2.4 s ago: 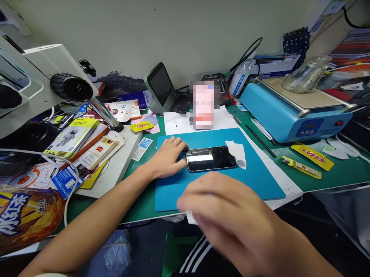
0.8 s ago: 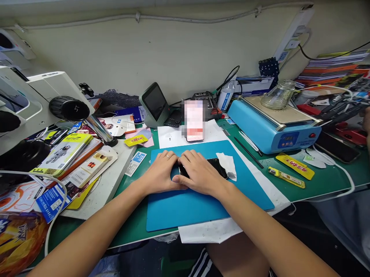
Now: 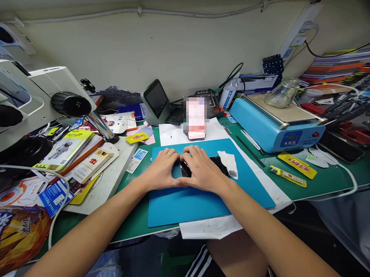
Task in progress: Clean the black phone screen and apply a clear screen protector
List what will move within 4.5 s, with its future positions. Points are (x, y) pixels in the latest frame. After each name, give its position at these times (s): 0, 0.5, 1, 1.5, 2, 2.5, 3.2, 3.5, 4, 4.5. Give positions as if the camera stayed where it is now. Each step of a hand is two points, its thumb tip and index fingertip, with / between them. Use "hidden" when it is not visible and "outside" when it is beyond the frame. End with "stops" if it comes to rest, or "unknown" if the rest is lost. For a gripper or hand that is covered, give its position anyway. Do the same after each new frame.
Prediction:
white cleaning wipe: (228, 162) (228, 162) (229, 164) (229, 166) (227, 162) (232, 161) (203, 165) (185, 163) (215, 158) (220, 163)
clear screen protector: (203, 167) (202, 167) (201, 165) (201, 157) (196, 152) stops
left hand: (190, 182)/(181, 165) (191, 182)/(182, 165) (191, 182)/(185, 163) (186, 163)/(184, 165) (177, 151)/(175, 150) (180, 156)/(178, 158) stops
right hand: (173, 182)/(181, 163) (174, 187)/(181, 161) (202, 167)/(199, 156) (227, 159)/(219, 158) (224, 154)/(222, 148) (235, 163)/(227, 159) (189, 197)/(196, 167) (166, 197)/(178, 165) (204, 181)/(210, 157) (209, 187)/(214, 162)

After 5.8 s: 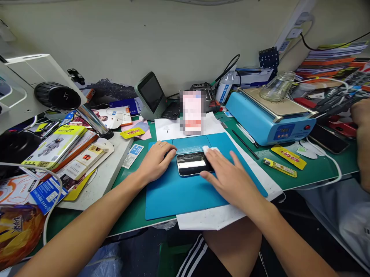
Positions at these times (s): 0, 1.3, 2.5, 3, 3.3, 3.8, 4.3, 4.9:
white cleaning wipe: (209, 151) (216, 164) (214, 162) (226, 160) (217, 167) (223, 168) (219, 166) (218, 166)
left hand: (175, 150)/(178, 153) (186, 169)/(182, 152) (188, 179)/(185, 155) (188, 178)/(186, 155) (187, 172)/(186, 153) stops
right hand: (198, 173)/(201, 151) (209, 188)/(211, 159) (205, 184)/(209, 159) (232, 163)/(225, 160) (223, 161)/(219, 153) (227, 158)/(221, 149) (229, 157)/(228, 149) (225, 161)/(224, 162)

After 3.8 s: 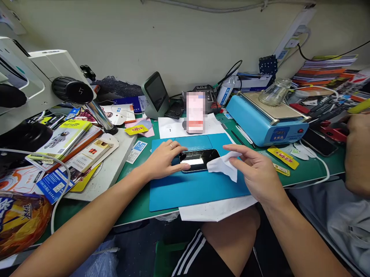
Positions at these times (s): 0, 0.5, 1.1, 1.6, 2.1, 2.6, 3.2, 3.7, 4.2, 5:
white cleaning wipe: (224, 165) (220, 164) (219, 164) (222, 162) (224, 160) (227, 159) (226, 150) (210, 162) (200, 157) (215, 159)
left hand: (190, 166)/(188, 151) (191, 166)/(189, 153) (191, 166)/(190, 153) (191, 166)/(189, 154) (191, 166)/(190, 154) (190, 165)/(189, 154) (191, 169)/(190, 152) (193, 175)/(190, 146) (193, 174)/(191, 147) (191, 179)/(190, 148)
right hand: (228, 156)/(223, 147) (229, 156)/(228, 148) (225, 159)/(225, 160) (226, 159)/(228, 158) (225, 155)/(227, 152) (225, 150)/(227, 148) (229, 147)/(227, 142) (219, 155)/(210, 150) (197, 181)/(197, 156) (209, 185)/(211, 156)

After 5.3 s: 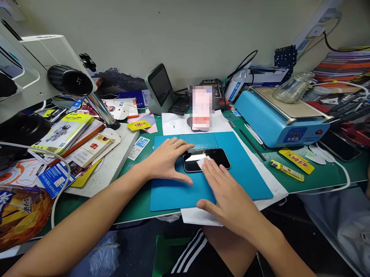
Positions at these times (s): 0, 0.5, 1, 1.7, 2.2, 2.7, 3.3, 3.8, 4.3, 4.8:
white cleaning wipe: (204, 162) (196, 156) (203, 151) (220, 152) (207, 151) (217, 152) (214, 151) (217, 155) (210, 150) (208, 150)
left hand: (194, 186)/(197, 147) (194, 185)/(195, 145) (195, 179)/(193, 139) (195, 177)/(192, 140) (195, 181)/(191, 151) (194, 177)/(191, 151) stops
right hand: (195, 202)/(200, 163) (187, 183)/(194, 155) (190, 174)/(198, 150) (212, 169)/(217, 148) (197, 174)/(202, 150) (208, 171)/(211, 152) (207, 164)/(207, 151) (209, 167)/(211, 150) (207, 164)/(207, 148) (205, 164)/(206, 150)

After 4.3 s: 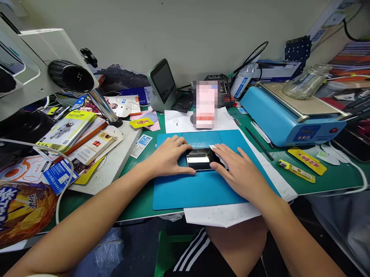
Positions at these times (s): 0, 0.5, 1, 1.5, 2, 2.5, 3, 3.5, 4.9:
white cleaning wipe: (215, 149) (213, 149) (217, 149) (209, 147) (189, 160) (221, 148) (227, 162) (224, 160) hidden
left hand: (197, 176)/(193, 150) (197, 175)/(194, 150) (197, 175)/(194, 150) (199, 172)/(194, 145) (193, 153)/(193, 142) (196, 157)/(195, 147) (198, 174)/(197, 150) (197, 173)/(197, 150) (187, 145)/(187, 131)
right hand: (211, 163)/(211, 147) (210, 164)/(210, 149) (211, 162)/(211, 149) (199, 175)/(206, 147) (185, 197)/(186, 161) (217, 173)/(218, 147) (220, 189)/(220, 161) (239, 174)/(221, 161) (221, 132)/(217, 135)

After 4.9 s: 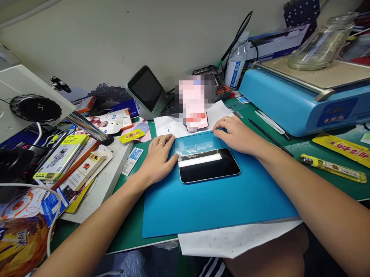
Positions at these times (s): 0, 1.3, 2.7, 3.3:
clear screen protector: (197, 144) (208, 161) stops
left hand: (177, 152)/(176, 136) (185, 172)/(188, 153) (188, 185)/(186, 155) (188, 183)/(186, 156)
right hand: (214, 131)/(212, 134) (241, 168)/(226, 163) (230, 173)/(216, 155) (229, 173)/(216, 155)

